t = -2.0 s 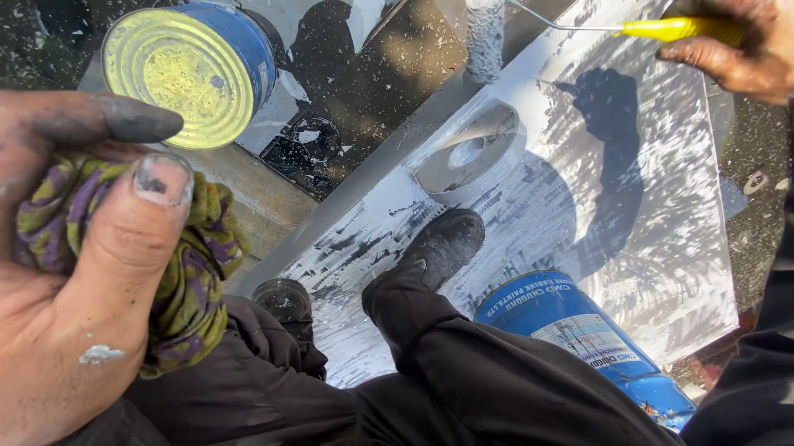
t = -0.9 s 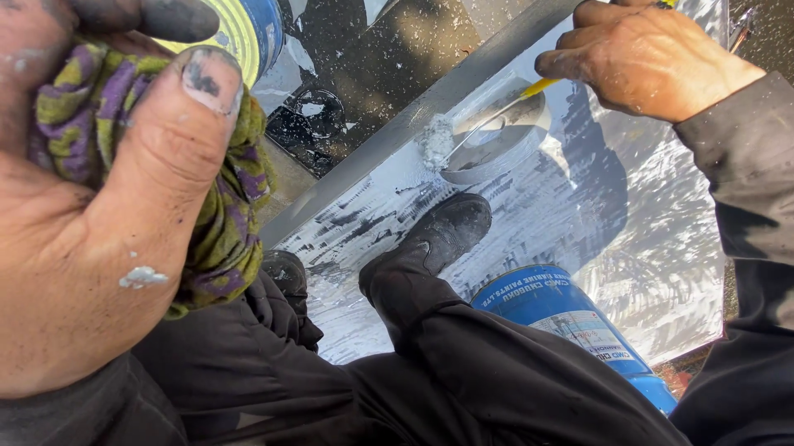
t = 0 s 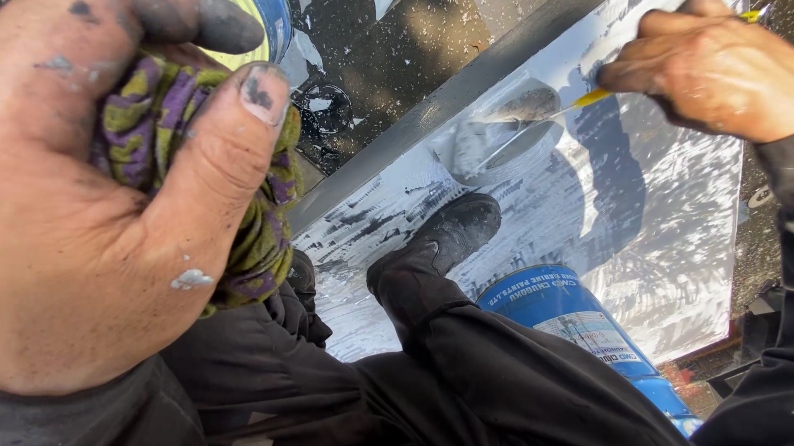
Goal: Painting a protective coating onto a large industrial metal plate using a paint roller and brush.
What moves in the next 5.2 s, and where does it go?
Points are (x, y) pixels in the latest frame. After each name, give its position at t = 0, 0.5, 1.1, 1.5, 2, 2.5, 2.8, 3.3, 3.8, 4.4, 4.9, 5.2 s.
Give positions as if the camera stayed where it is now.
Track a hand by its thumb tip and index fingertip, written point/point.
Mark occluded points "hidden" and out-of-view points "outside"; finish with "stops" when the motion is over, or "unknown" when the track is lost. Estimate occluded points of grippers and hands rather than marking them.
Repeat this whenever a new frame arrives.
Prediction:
paint roller with yellow handle: (564, 109) (556, 119) (614, 115) (612, 128) (569, 132) (629, 89) (549, 99) (585, 80) (717, 39) (760, 63) (729, 81) (718, 97)
green and purple patterned rag: (205, 180) (241, 165) (228, 182) (213, 173) (249, 186) (200, 202) (232, 187) (250, 171) (316, 182) (426, 43) (444, 49) (451, 48)
left hand: (272, 87)/(242, 49) (268, 90)/(259, 58) (296, 105)/(260, 61) (257, 102)/(229, 73) (311, 126)/(271, 79) (265, 137)/(224, 94) (294, 125)/(260, 82) (317, 113)/(283, 62) (358, 101)/(348, 58) (508, 87)/(512, 76) (518, 94)/(524, 82) (518, 96)/(526, 81)
right hand: (645, 85)/(596, 81) (639, 95)/(584, 89) (716, 99)/(694, 93) (689, 138)/(665, 130) (626, 172)/(617, 145) (706, 96)/(694, 71) (625, 84)/(595, 68) (676, 58)/(652, 45) (737, 104)/(751, 76) (733, 100)/(739, 88) (697, 129)/(708, 113) (687, 146)/(695, 132)

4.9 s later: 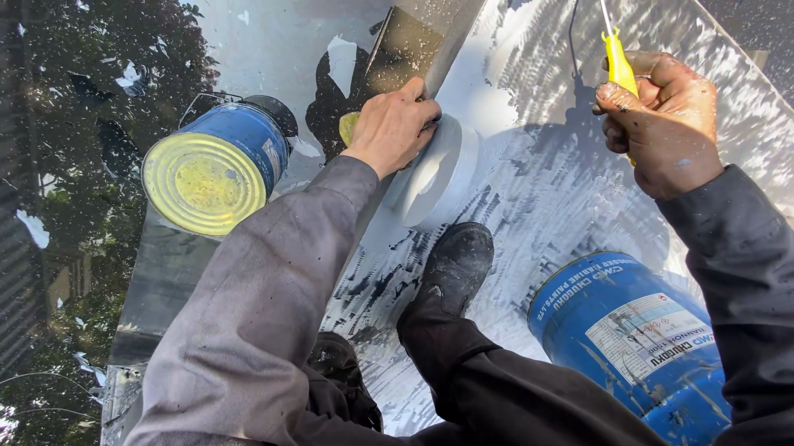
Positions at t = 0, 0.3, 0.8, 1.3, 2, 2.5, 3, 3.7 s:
paint roller with yellow handle: (610, 35) (613, 51) (592, 136) (518, 158) (525, 114) (532, 204) (568, 152) outside
green and purple patterned rag: (351, 128) (356, 124) (296, 108) (145, 143) (136, 158) (205, 174) (154, 206) outside
left hand: (433, 130)/(434, 117) (434, 131)/(435, 116) (307, 46)/(312, 6) (100, 56)/(108, 69) (52, 68)/(99, 84) (179, 113)/(187, 117) (69, 152)/(97, 143) outside
right hand: (604, 91)/(612, 69) (608, 108)/(613, 89) (618, 184)/(605, 173) (528, 186)/(509, 192) (525, 158)/(503, 164) (533, 257)/(532, 235) (568, 195)/(540, 192) outside

